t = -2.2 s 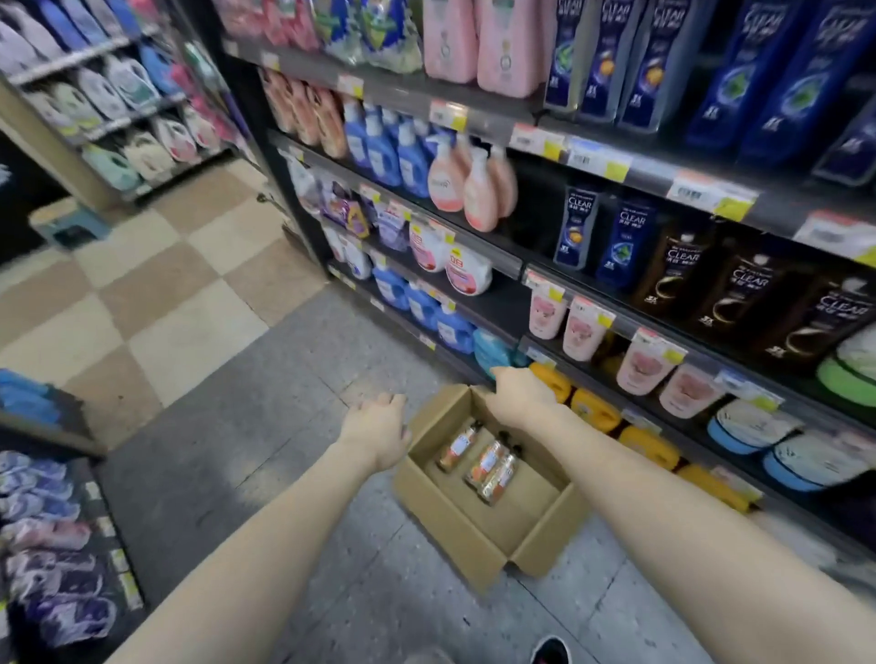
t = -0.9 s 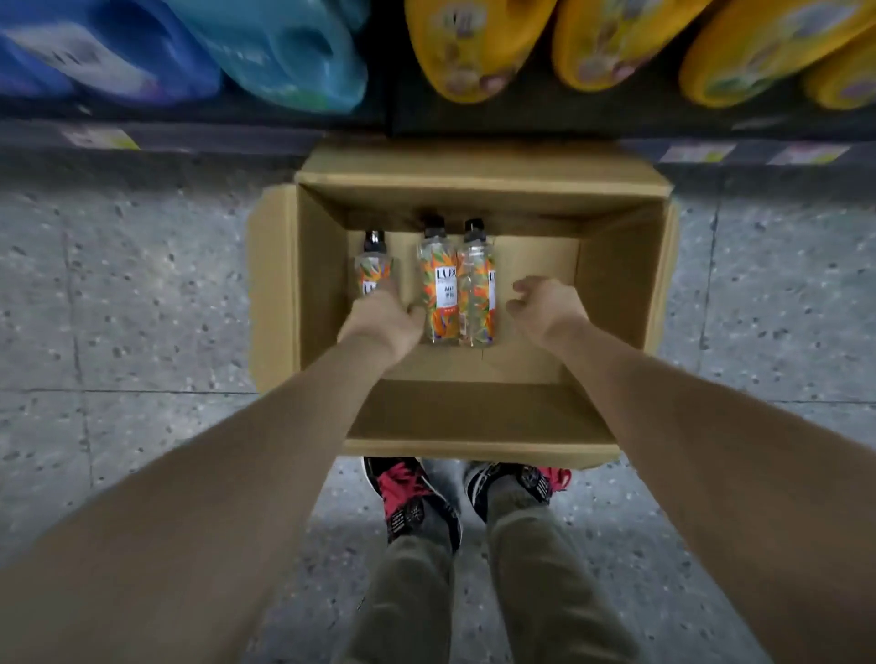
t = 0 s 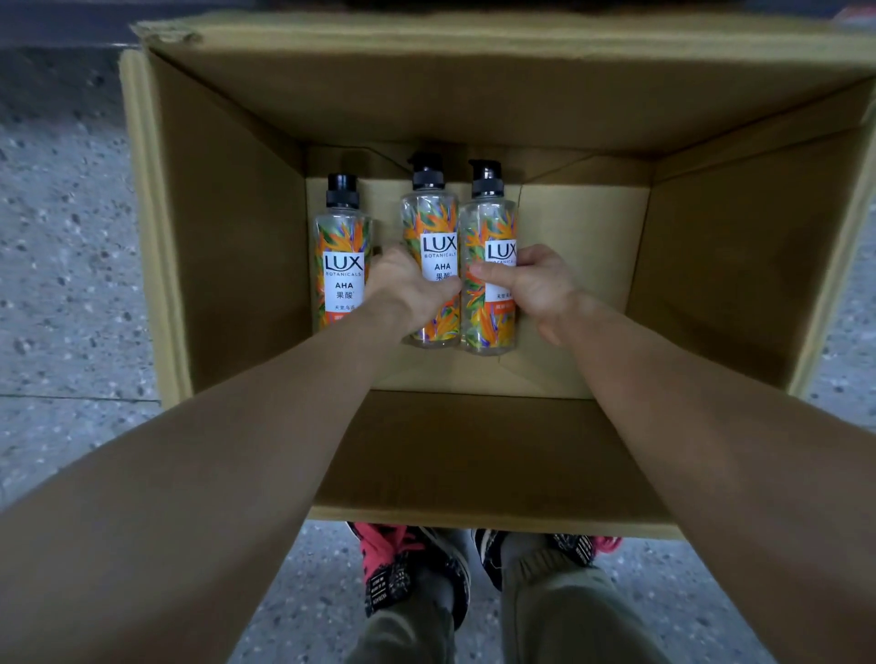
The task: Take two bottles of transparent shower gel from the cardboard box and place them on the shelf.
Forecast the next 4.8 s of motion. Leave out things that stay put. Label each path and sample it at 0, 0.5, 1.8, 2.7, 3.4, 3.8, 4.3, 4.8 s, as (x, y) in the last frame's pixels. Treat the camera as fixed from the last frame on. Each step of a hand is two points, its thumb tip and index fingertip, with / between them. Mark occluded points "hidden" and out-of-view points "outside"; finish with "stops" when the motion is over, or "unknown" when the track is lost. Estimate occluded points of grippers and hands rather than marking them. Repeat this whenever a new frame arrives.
clear LUX bottle with orange label: (489, 267) (530, 274) hidden hidden hidden hidden hidden hidden
clear LUX bottle with orange label: (433, 257) (455, 261) hidden hidden hidden hidden hidden hidden
left hand: (458, 279)/(411, 263) (482, 314)/(429, 253) unknown
right hand: (466, 274)/(494, 267) (501, 299)/(524, 263) unknown

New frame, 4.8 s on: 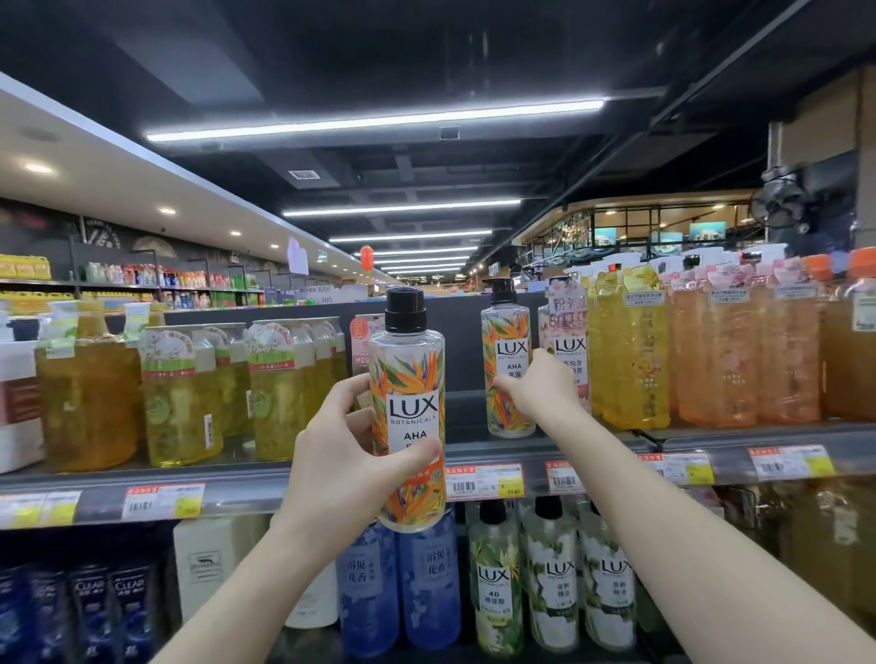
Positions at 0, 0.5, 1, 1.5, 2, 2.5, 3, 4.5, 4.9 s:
clear LUX bottle with orange label: (508, 363) (494, 360) (476, 357) (470, 354) (479, 355) hidden hidden hidden hidden
clear LUX bottle with orange label: (408, 416) (416, 422) (423, 418) (401, 418) (443, 384) (491, 364) (478, 365) (475, 359) (475, 359)
left hand: (437, 450)/(389, 380) (444, 455)/(398, 385) (449, 452)/(407, 384) (428, 448)/(389, 390) (464, 415)/(431, 361) (510, 377)/(476, 332) (488, 373)/(456, 347) (456, 430)/(450, 382) outside
right hand: (496, 375)/(521, 368) (482, 373)/(510, 365) (465, 369)/(494, 361) (459, 365)/(484, 358) (490, 357)/(488, 347) (505, 375)/(500, 345) (491, 371)/(489, 350) (474, 421)/(461, 393) (106, 656)/(108, 585)

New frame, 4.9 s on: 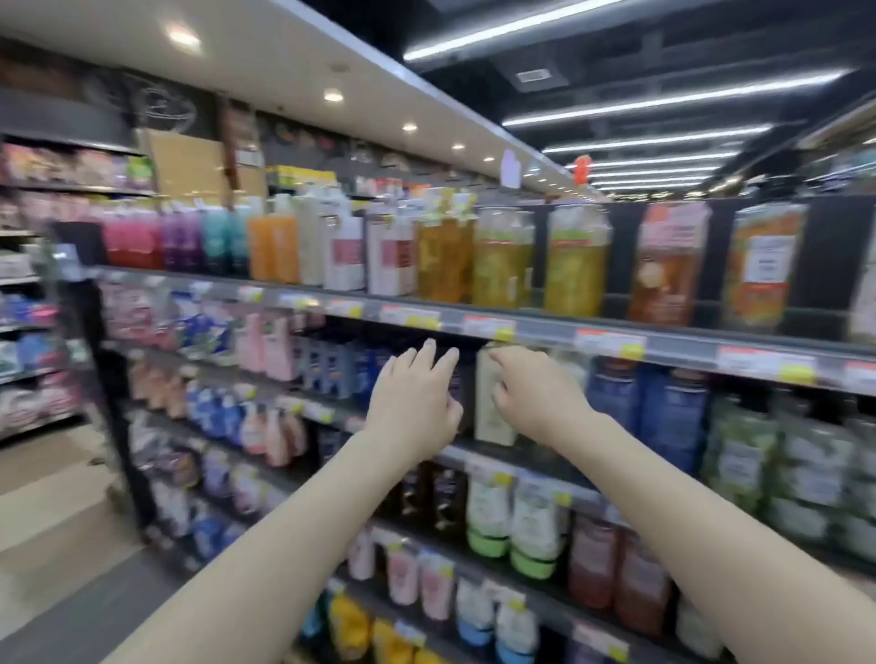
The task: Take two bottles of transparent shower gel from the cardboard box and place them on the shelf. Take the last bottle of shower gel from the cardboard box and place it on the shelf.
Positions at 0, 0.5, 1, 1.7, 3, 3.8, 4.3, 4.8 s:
clear LUX bottle with orange label: hidden outside outside outside outside (267, 622) (235, 524) (161, 478)
left hand: (451, 396)/(451, 347) (16, 608)/(16, 565) (56, 600)/(54, 586) (171, 628)/(187, 609) outside (231, 617)/(255, 586) (209, 512)/(241, 481) (141, 467)/(185, 425)
right hand: (500, 380)/(490, 351) (144, 556)/(158, 532) (163, 571)/(171, 563) (210, 642)/(229, 648) outside (248, 630)/(274, 623) (215, 531)/(250, 518) (146, 481)/(190, 460)

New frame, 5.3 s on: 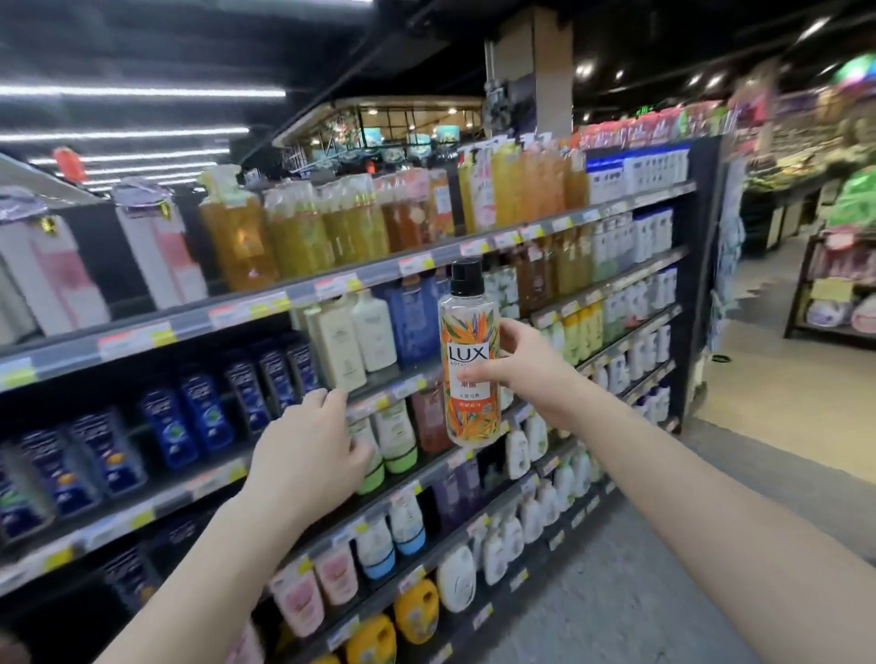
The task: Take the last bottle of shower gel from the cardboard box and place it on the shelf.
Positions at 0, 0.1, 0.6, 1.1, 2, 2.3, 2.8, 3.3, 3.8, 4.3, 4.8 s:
clear LUX bottle with orange label: (469, 359) (503, 328) (548, 250) (519, 207) (463, 194) (460, 199) (458, 198) (454, 199) stops
left hand: (363, 425)/(348, 382) (406, 389)/(386, 350) (480, 291)/(460, 264) (476, 231)/(461, 207) (478, 207)/(462, 189) (474, 208)/(452, 197) (466, 216)/(447, 206) stops
right hand: (460, 376)/(468, 337) (493, 344)/(497, 307) (539, 256)/(540, 232) (513, 211)/(510, 198) (464, 193)/(457, 182) (460, 196)/(453, 187) (463, 203)/(456, 190) (462, 212)/(455, 200) stops

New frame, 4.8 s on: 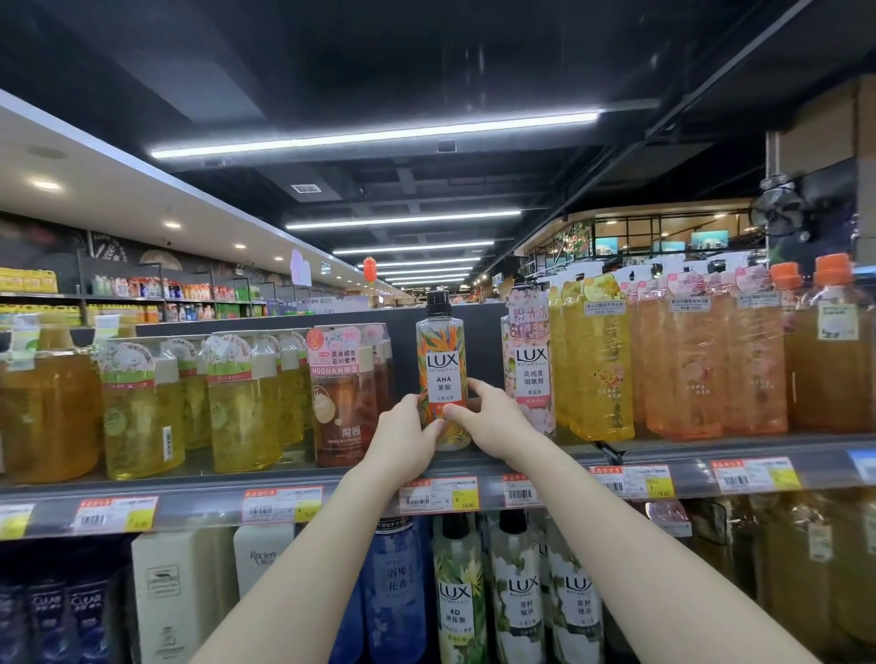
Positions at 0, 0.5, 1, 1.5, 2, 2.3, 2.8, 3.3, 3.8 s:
left hand: (442, 415)/(427, 392) (504, 409)/(495, 385) (527, 406)/(515, 397) (518, 406)/(508, 397) (541, 407)/(517, 372) (602, 416)/(578, 378) (596, 405)/(585, 403) (590, 406)/(582, 400) (606, 405)/(596, 399)
right hand: (445, 403)/(456, 377) (542, 385)/(547, 381) (532, 408)/(538, 392) (524, 407)/(529, 388) (563, 402)/(571, 385) (615, 394)/(628, 381) (611, 403)/(613, 397) stops

